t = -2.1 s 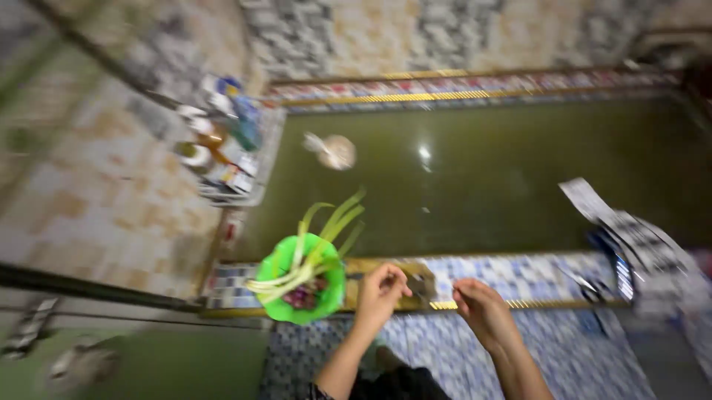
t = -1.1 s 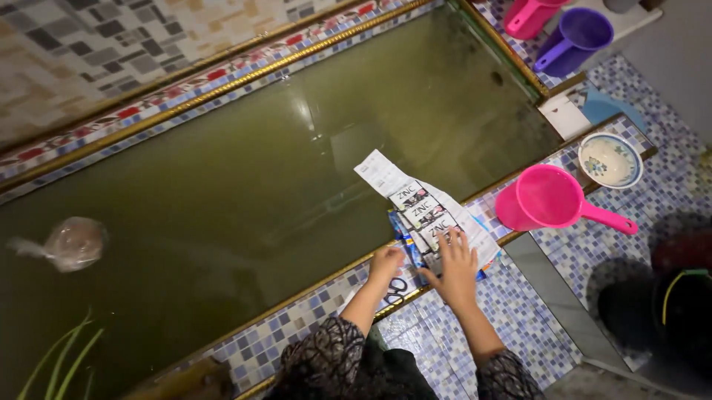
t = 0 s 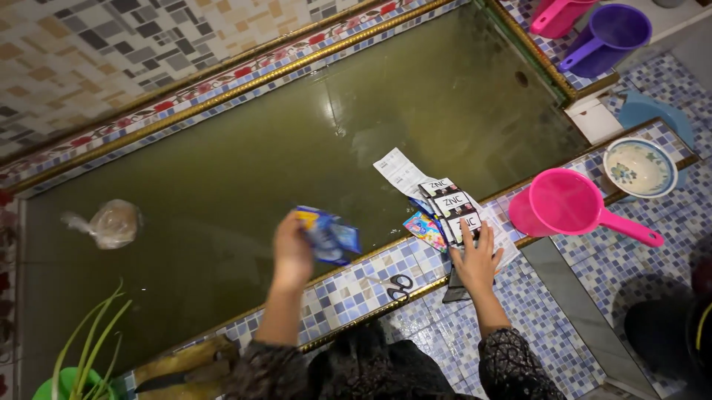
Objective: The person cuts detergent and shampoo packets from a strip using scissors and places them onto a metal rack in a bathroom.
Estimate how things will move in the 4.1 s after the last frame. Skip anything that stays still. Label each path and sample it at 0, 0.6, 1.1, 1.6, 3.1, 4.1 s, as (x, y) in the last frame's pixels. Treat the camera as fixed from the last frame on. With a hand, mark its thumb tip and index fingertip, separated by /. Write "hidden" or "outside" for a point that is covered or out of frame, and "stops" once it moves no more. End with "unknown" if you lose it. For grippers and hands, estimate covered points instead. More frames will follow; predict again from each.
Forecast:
short blue Klin detergent sachet strip: (327, 236) (284, 328) (349, 305) (348, 297) (329, 305) (329, 305)
long blue Klin detergent sachet strip: (423, 209) (423, 209) (423, 209) (423, 209) (451, 245) (397, 257)
colourful pink sachet strip: (424, 229) (424, 229) (424, 229) (424, 229) (413, 233) (418, 252)
left hand: (300, 220)/(309, 218) (291, 296)/(287, 295) (373, 293)/(361, 290) (380, 277)/(373, 272) (450, 290)/(467, 241) (413, 311)/(432, 260)
right hand: (449, 251)/(462, 222) (456, 250)/(471, 221) (460, 248)/(472, 218) (480, 242)/(480, 218) (487, 238)/(482, 223) (469, 253)/(481, 227)

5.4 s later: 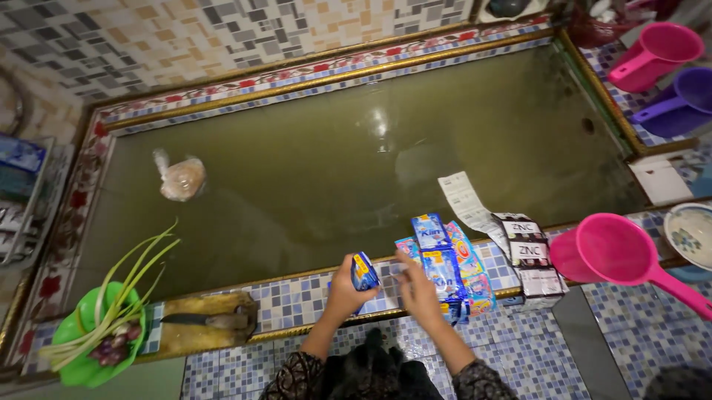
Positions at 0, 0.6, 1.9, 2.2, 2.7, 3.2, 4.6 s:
short blue Klin detergent sachet strip: (364, 272) (324, 289) (292, 312) (296, 313) (280, 328) (263, 318) (266, 333)
black-handled scissors: hidden (403, 282) (311, 291) (319, 309) (330, 354) (307, 349) (309, 361)
left hand: (381, 288)/(359, 257) (319, 274)/(319, 275) (265, 326)/(276, 306) (281, 316)/(287, 305) (270, 323)/(268, 306) (244, 310)/(245, 302) (263, 344)/(258, 318)
right hand: (400, 279)/(399, 256) (417, 292)/(415, 287) (303, 307)/(301, 311) (302, 330)/(304, 325) (330, 390)/(341, 372) (301, 383)/(319, 368) (305, 383)/(327, 385)

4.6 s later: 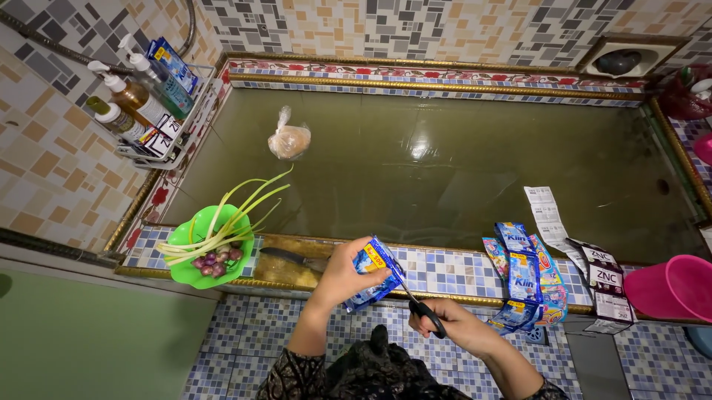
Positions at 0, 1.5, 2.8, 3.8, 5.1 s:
short blue Klin detergent sachet strip: (374, 272) (395, 290) (395, 277) (371, 272) (384, 260)
black-handled scissors: (417, 304) (428, 307) (459, 288) (457, 266) (438, 287)
left hand: (390, 273)/(382, 253) (397, 271)/(402, 248) (398, 256)/(399, 256) (359, 248)/(363, 244) (384, 262)/(385, 249)
right hand: (420, 318)/(429, 331) (436, 317)/(435, 337) (442, 299)/(439, 282) (449, 272)/(449, 274) (437, 302)/(430, 304)

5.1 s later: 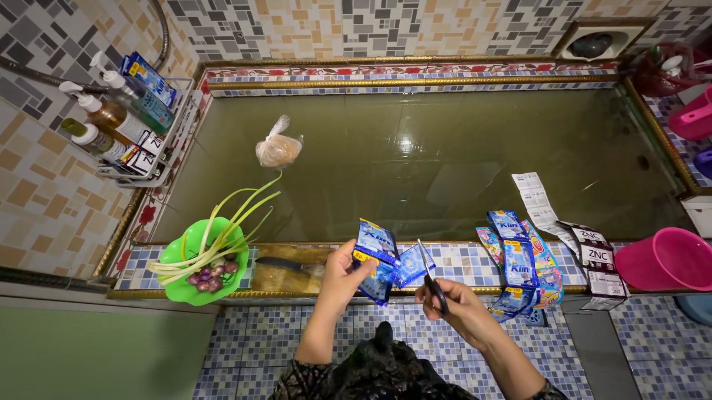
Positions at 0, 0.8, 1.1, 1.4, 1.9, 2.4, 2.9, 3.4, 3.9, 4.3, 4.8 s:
short blue Klin detergent sachet strip: (375, 259) (385, 292) (385, 291) (384, 293) (385, 296) (399, 305) (401, 305) (373, 267) (381, 278) (381, 273) (376, 283)
black-handled scissors: (431, 281) (429, 326) (428, 327) (427, 327) (426, 328) (434, 325) (432, 319) (426, 287) (456, 273) (466, 281) (466, 281)
left hand: (376, 262)/(376, 249) (391, 293)/(392, 283) (390, 293)/(391, 282) (390, 292)/(391, 282) (395, 299)/(397, 286) (408, 308)/(407, 298) (413, 313)/(411, 298) (376, 255)/(374, 250) (384, 261)/(384, 256) (383, 258)/(381, 259) (363, 267)/(364, 250)
right hand: (431, 297)/(425, 299) (441, 350)/(441, 349) (447, 347)/(441, 352) (442, 345)/(441, 350) (433, 347)/(441, 352) (438, 339)/(438, 350) (436, 334)/(435, 345) (422, 279)/(414, 284) (456, 288)/(467, 286) (421, 279)/(439, 270) (419, 274)/(433, 268)

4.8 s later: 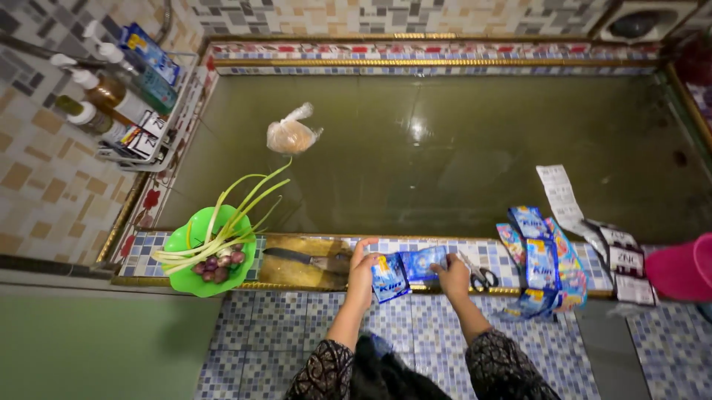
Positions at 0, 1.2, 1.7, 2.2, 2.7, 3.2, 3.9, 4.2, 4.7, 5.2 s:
short blue Klin detergent sachet strip: (389, 277) (380, 352) (383, 343) (344, 365) (315, 398) (219, 385) (218, 210) (201, 160) (223, 102) (187, 41)
single blue Klin detergent sachet: (424, 264) (405, 364) (408, 349) outside outside outside (151, 225) (136, 152) (184, 87) (165, 27)
left hand: (376, 259)/(377, 241) (377, 349)/(376, 349) (378, 345)/(378, 343) (336, 363)/(329, 355) (294, 387)/(285, 366) (229, 353)/(215, 336) (220, 213)/(195, 194) (209, 173)/(191, 155) (187, 127)/(155, 101) (165, 124)/(166, 114)
right hand: (430, 264)/(444, 258) (408, 340)/(410, 332) (409, 336)/(408, 325) (400, 343)/(396, 342) (341, 392)/(332, 384) (216, 331)/(205, 312) (233, 189)/(229, 170) (219, 168)/(223, 153) (240, 104)/(235, 101) (205, 41)/(200, 31)

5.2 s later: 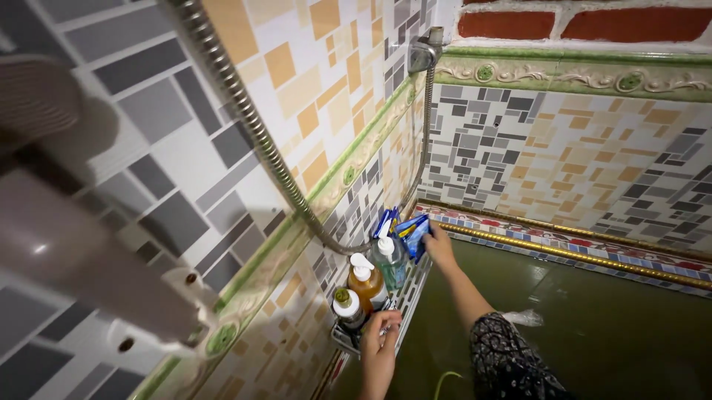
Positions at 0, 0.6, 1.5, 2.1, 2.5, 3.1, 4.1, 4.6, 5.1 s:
short blue Klin detergent sachet strip: (414, 234) (401, 232) (402, 250) stops
left hand: (395, 326)/(398, 316) (397, 325)/(399, 322) (507, 381)/(506, 386) outside outside outside outside outside outside
right hand: (425, 233)/(421, 223) (410, 245)/(417, 219) (533, 370)/(527, 364) outside outside outside outside outside outside

